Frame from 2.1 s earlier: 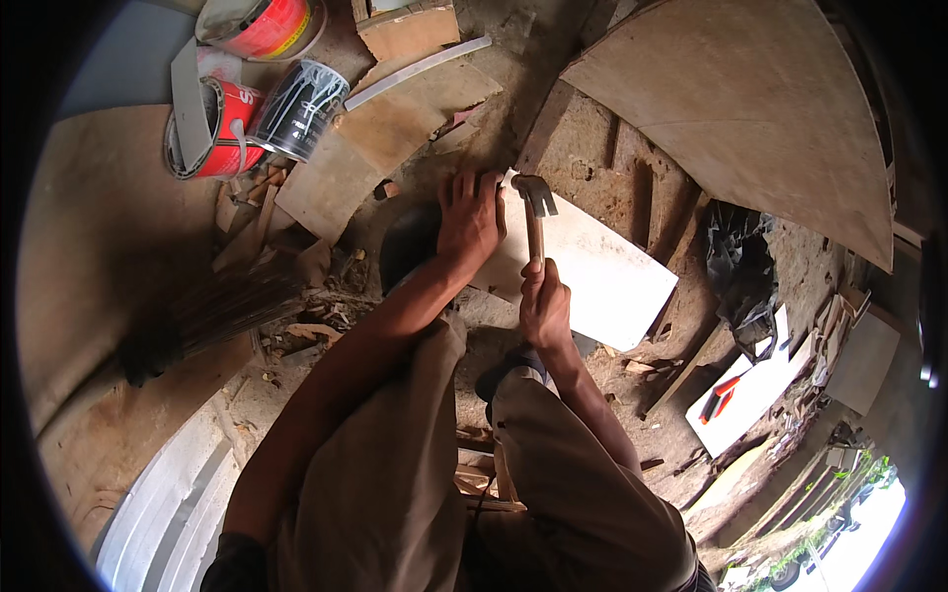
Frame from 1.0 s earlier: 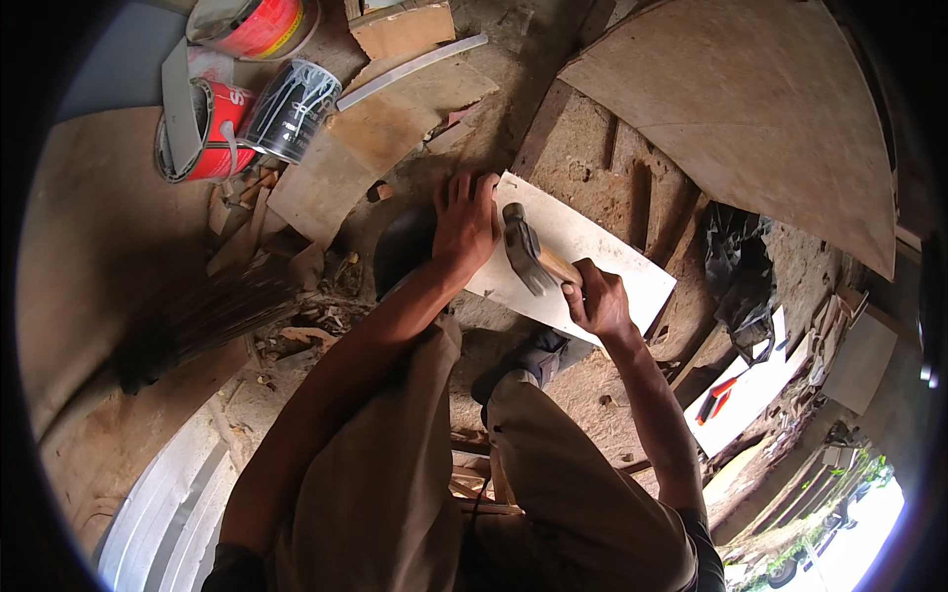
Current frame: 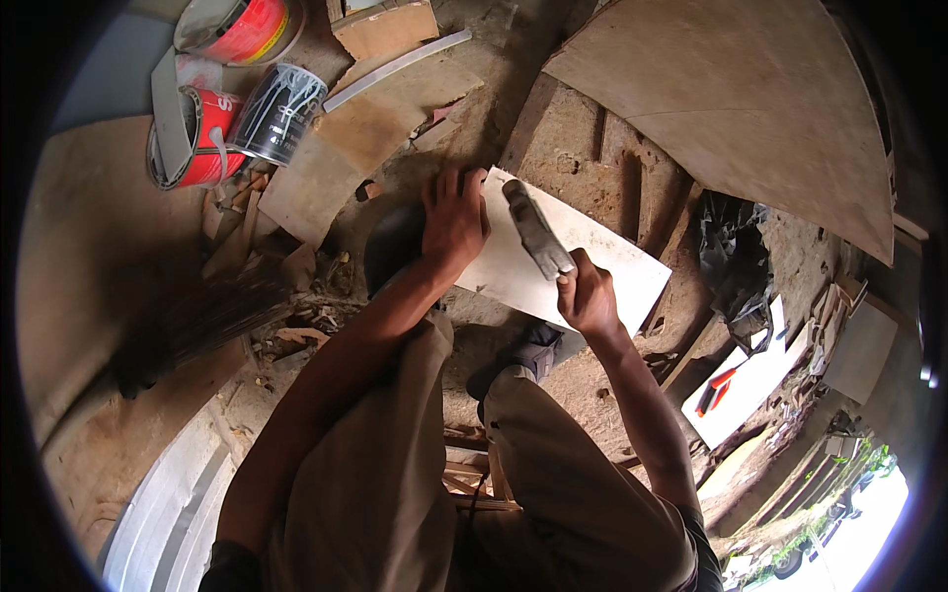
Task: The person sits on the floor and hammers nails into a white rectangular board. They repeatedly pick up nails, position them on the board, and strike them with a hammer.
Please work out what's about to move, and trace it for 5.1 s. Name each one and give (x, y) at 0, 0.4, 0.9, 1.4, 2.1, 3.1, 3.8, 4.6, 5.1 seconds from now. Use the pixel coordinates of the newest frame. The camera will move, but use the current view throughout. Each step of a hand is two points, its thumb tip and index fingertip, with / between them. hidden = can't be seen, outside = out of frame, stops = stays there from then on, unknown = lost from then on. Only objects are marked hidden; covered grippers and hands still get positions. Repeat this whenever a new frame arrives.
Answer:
claw hammer with wooden handle: (550, 249) (548, 225) (545, 240) (557, 233) (543, 220) (564, 205) (530, 223) (535, 229) (529, 231)
left hand: (481, 197)/(481, 172) (479, 196)/(481, 171) (479, 196)/(483, 171) (480, 200)/(480, 169) (479, 196)/(480, 169) (486, 215)/(490, 178) (516, 249)/(495, 168) stops
right hand: (552, 262)/(565, 261) (547, 256)/(564, 255) (545, 261)/(558, 265) (547, 257)/(555, 264) (547, 259)/(558, 259) (562, 261)/(572, 257) (524, 271)/(536, 272) (527, 274)/(536, 280) (522, 271)/(532, 281)

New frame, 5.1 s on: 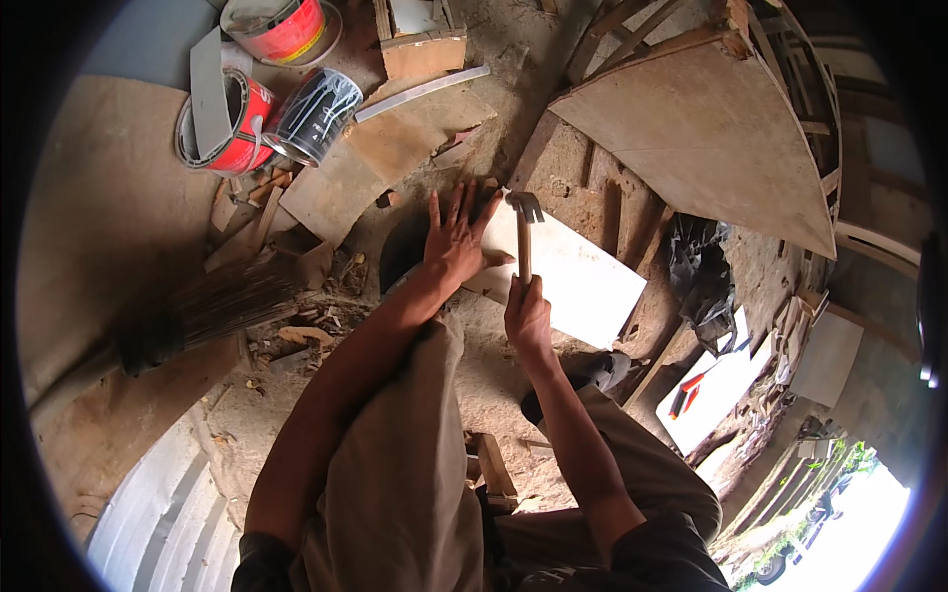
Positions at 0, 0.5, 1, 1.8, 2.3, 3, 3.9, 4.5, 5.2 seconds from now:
claw hammer with wooden handle: (524, 244) (531, 236) (531, 242) (570, 306) stops
small metal nail: hidden hidden hidden hidden hidden hidden (641, 283) (573, 228) (490, 323)
left hand: (511, 260)/(496, 189) (510, 259)/(495, 188) (510, 261)/(494, 189) (532, 248)/(540, 200) (642, 287)/(648, 275) (626, 301)/(641, 287) (557, 209)/(554, 207) (570, 205)/(564, 191) (493, 330)/(491, 312)
right hand: (517, 279)/(525, 288) (520, 277)/(527, 283) (521, 279)/(528, 288) (671, 303)/(683, 308) (688, 298)/(687, 295) (683, 298)/(682, 296) (655, 270)/(653, 267) (571, 232)/(567, 222) (495, 319)/(497, 312)

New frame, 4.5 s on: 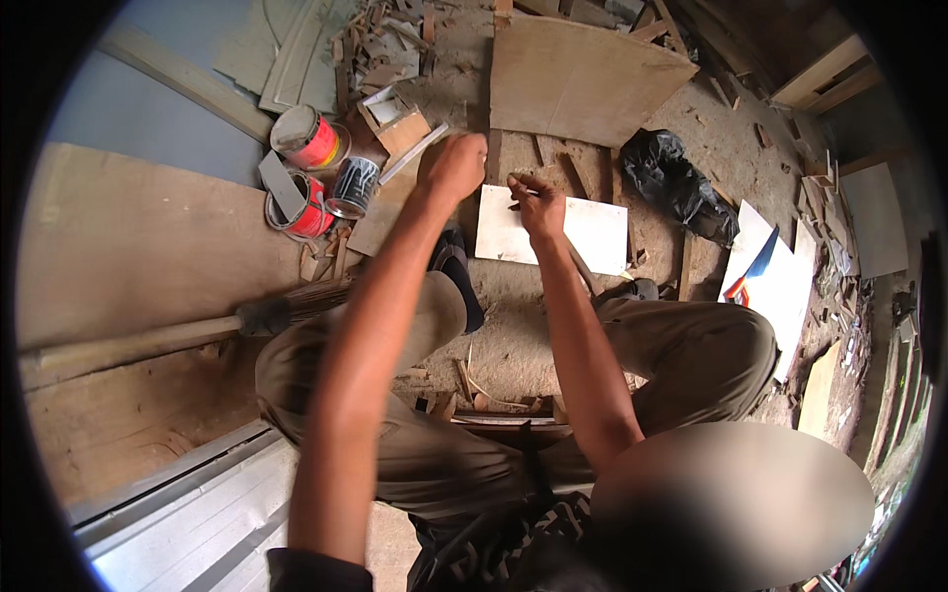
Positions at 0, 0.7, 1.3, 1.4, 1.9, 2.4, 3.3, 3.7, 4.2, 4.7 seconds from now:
claw hammer with wooden handle: (572, 253) (572, 253) (558, 239) (558, 237) (554, 237) (558, 239) (511, 285) stops
small metal nail: (512, 181) (510, 286) (476, 251) (475, 250) (478, 257) stops
left hand: (483, 159)/(480, 156) (513, 289)/(507, 277) (477, 248)/(474, 246) (479, 248)/(475, 247) (478, 256)/(477, 254) (479, 258)/(478, 254) stops
right hand: (508, 181)/(510, 181) (512, 282)/(515, 279) (569, 268)/(590, 251) (559, 281)/(585, 257) (555, 290)/(581, 260) (564, 285)/(582, 261) (519, 314)/(534, 324) stops

